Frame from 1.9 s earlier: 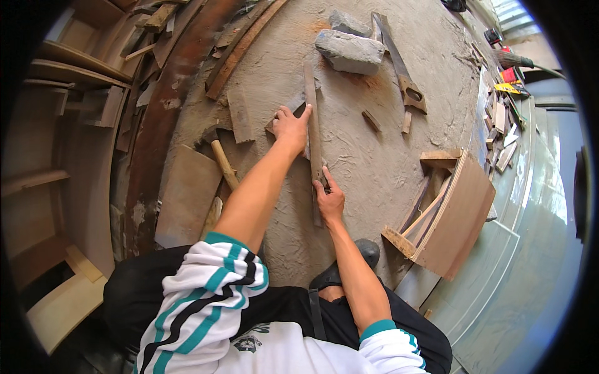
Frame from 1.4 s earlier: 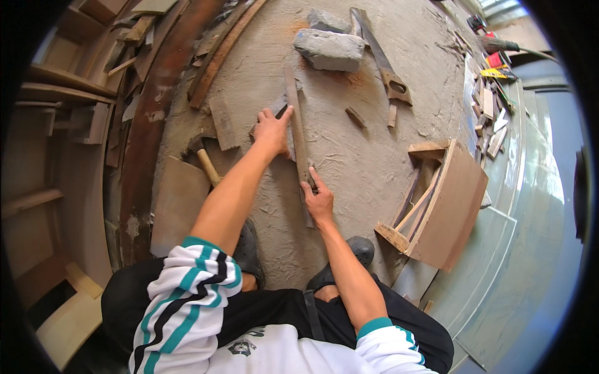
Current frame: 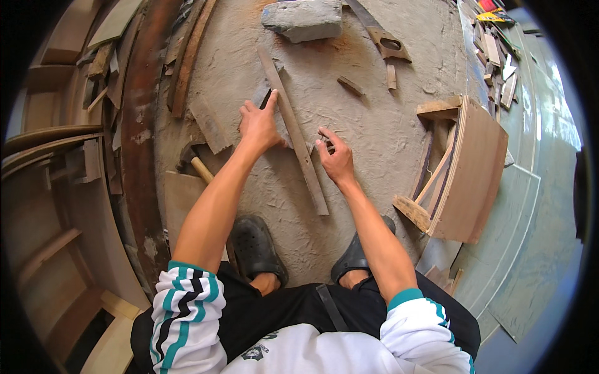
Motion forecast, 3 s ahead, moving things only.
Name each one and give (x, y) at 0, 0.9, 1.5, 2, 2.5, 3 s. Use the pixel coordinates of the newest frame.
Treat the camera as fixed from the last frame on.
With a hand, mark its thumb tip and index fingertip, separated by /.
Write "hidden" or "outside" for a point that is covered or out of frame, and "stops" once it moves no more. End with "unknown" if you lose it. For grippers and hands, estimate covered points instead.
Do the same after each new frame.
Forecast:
small dark marking tool: (327, 144) (325, 138) (283, 72) (277, 64) (281, 75) (278, 62)
right hand: (319, 141)/(322, 129) (325, 137)/(324, 131) (280, 68)/(281, 70) (278, 65)/(279, 69) (283, 75)/(284, 79) (280, 64)/(281, 67)

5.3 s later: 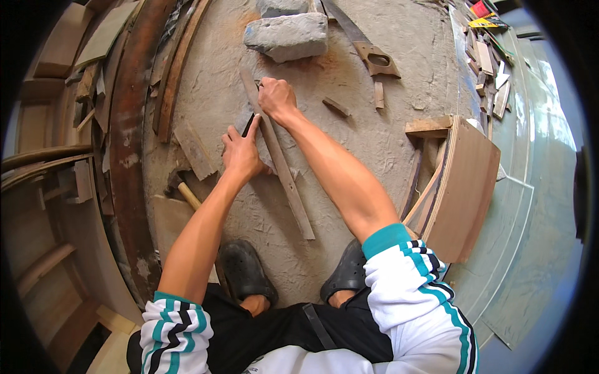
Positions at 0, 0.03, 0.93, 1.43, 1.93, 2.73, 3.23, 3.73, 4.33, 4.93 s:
long wooden strip: (276, 154) (275, 155) (277, 150) (275, 153) (276, 153) (276, 153) (289, 134) (366, 115) (361, 112) (375, 90)
metal try square: (244, 121) (244, 121) (244, 114) (243, 113) (243, 113) (243, 110) (242, 113) (246, 109) (247, 112) (248, 107)
short flat wood piece: (271, 170) (271, 171) (271, 161) (269, 163) (269, 162) (269, 160) (270, 157) (267, 155) (272, 153) (277, 154)
small dark marking tool: (259, 85) (258, 86) (309, 151) (292, 164) (291, 165) (312, 179) hidden hidden hidden hidden
left hand: (266, 173)/(256, 115) (266, 174)/(256, 116) (267, 163)/(256, 109) (264, 166)/(256, 110) (264, 164)/(255, 111) (263, 163)/(254, 109) (266, 163)/(247, 115) (255, 165)/(236, 122) (246, 156)/(233, 133) (261, 160)/(255, 123)
right hand: (262, 88)/(263, 90) (262, 89)/(263, 91) (305, 153)/(307, 154) (291, 165)/(293, 167) (295, 169)/(296, 173) (314, 183)/(317, 183) (304, 186)/(317, 183) (355, 153)/(368, 153) (345, 147)/(362, 146) (363, 129)/(378, 132)

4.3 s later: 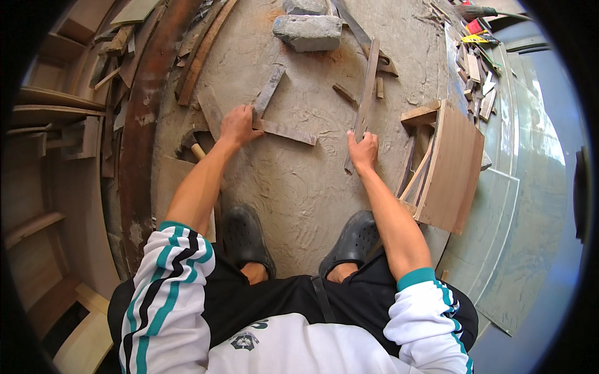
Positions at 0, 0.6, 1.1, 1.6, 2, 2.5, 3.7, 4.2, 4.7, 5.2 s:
long wooden strip: (365, 105) (380, 85) (394, 102) (386, 59) outside outside outside outside outside (370, 16)
metal try square: (267, 93) (270, 87) (279, 95) (278, 25) outside outside (158, 104) (239, 6) (257, 41) (273, 99)
short flat wood piece: (285, 132) (290, 132) (292, 114) (284, 50) (255, 9) outside (181, 89) outside (274, 30) (292, 94)
left hand: (260, 132)/(251, 109) (274, 136)/(274, 102) (276, 131)/(269, 118) (258, 58)/(258, 44) (231, 27)/(227, 12) (231, 6)/outside (193, 109)/(175, 124) (276, 13)/(240, 31) (290, 43)/(265, 61) (302, 110)/(281, 118)
right hand: (350, 133)/(364, 135) (367, 116)/(379, 122) (379, 118)/(390, 127) (376, 77)/(388, 88) (377, 15)/(397, 29) outside/(352, 7) (303, 11)/(320, 16) outside/(386, 2) outside/(387, 12) (372, 37)/(380, 41)

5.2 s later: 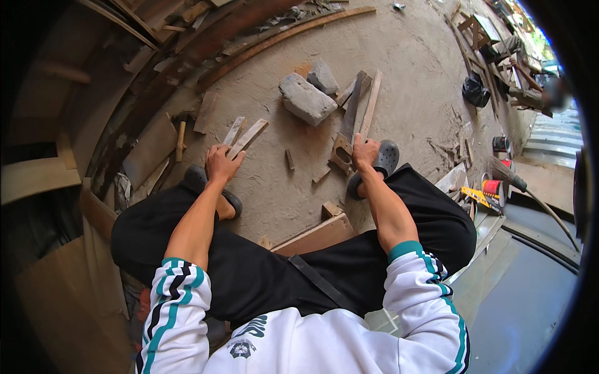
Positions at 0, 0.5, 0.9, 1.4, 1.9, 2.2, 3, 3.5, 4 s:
long wooden strip: (368, 117) (336, 123) stops
metal try square: (233, 134) (249, 128) (237, 136) (218, 139) (206, 135) (219, 136) (271, 141) (275, 140) (277, 136)
short flat wood piece: (247, 138) (266, 133) (253, 140) (232, 142) (221, 137) (233, 143) (279, 157) (285, 162) (282, 180)
large gray concrete brick: (307, 98) (307, 98) (307, 98) (299, 97) (249, 124) stops
hand saw with wooden handle: (349, 122) (349, 122) (349, 122) (349, 122) (349, 122) (349, 122) (346, 131) (361, 129) (393, 124)
left hand: (242, 153)/(230, 148) (260, 150)/(247, 147) (249, 158)/(237, 154) (232, 158)/(220, 154) (222, 154)/(210, 152) (233, 159)/(221, 154) (267, 170)/(264, 157) (276, 172)/(272, 158) (274, 158)/(279, 150)
right hand: (357, 134)/(367, 140) (321, 143)/(329, 149) (325, 127)/(342, 130) (306, 121)/(322, 90) (250, 149)/(267, 124) (304, 135)/(317, 134) (327, 165)/(339, 157) (350, 145)/(352, 153) (398, 122)/(398, 137)

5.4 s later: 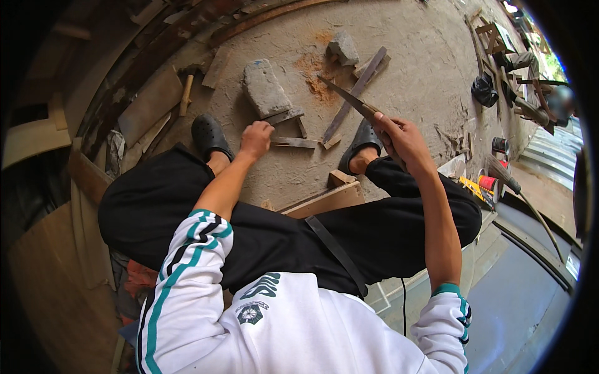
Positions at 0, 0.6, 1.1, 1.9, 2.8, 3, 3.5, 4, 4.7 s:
short flat wood piece: (291, 142) (293, 142) (291, 138) (271, 91) (263, 87) (264, 88) (265, 85) (272, 88) (280, 102)
hand saw with wooden handle: (362, 108) (365, 107) (366, 111) (362, 101) (326, 54) (340, 67) (362, 88) (369, 88) (357, 87)
left hand: (267, 137)/(273, 129) (281, 146)/(278, 140) (283, 133)/(275, 146) (269, 87)/(252, 88) (280, 107)/(277, 89) (274, 107)/(271, 88) (271, 114)/(267, 99) (273, 107)/(275, 97) (275, 93)/(274, 96)
right hand: (376, 116)/(379, 134) (374, 119)/(381, 138) (373, 121)/(382, 138) (371, 120)/(379, 136) (339, 82)/(360, 97) (343, 96)/(362, 105) (347, 96)/(362, 102) (348, 94)/(357, 100) (357, 105)/(365, 113)

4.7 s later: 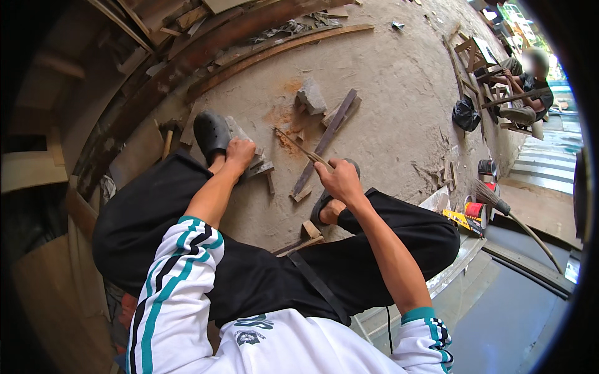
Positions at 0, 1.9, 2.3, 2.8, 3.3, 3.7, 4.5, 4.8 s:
hand saw with wooden handle: (308, 154) (276, 182) (286, 188) (279, 181) (281, 184) (288, 180) (284, 191) (282, 189)
right hand: (319, 164)/(329, 170) (286, 207)/(290, 224) (296, 204)/(300, 225) (290, 200)/(295, 219) (290, 206)/(295, 224) (299, 206)/(301, 216) (294, 214)/(302, 225) (293, 217)/(300, 228)

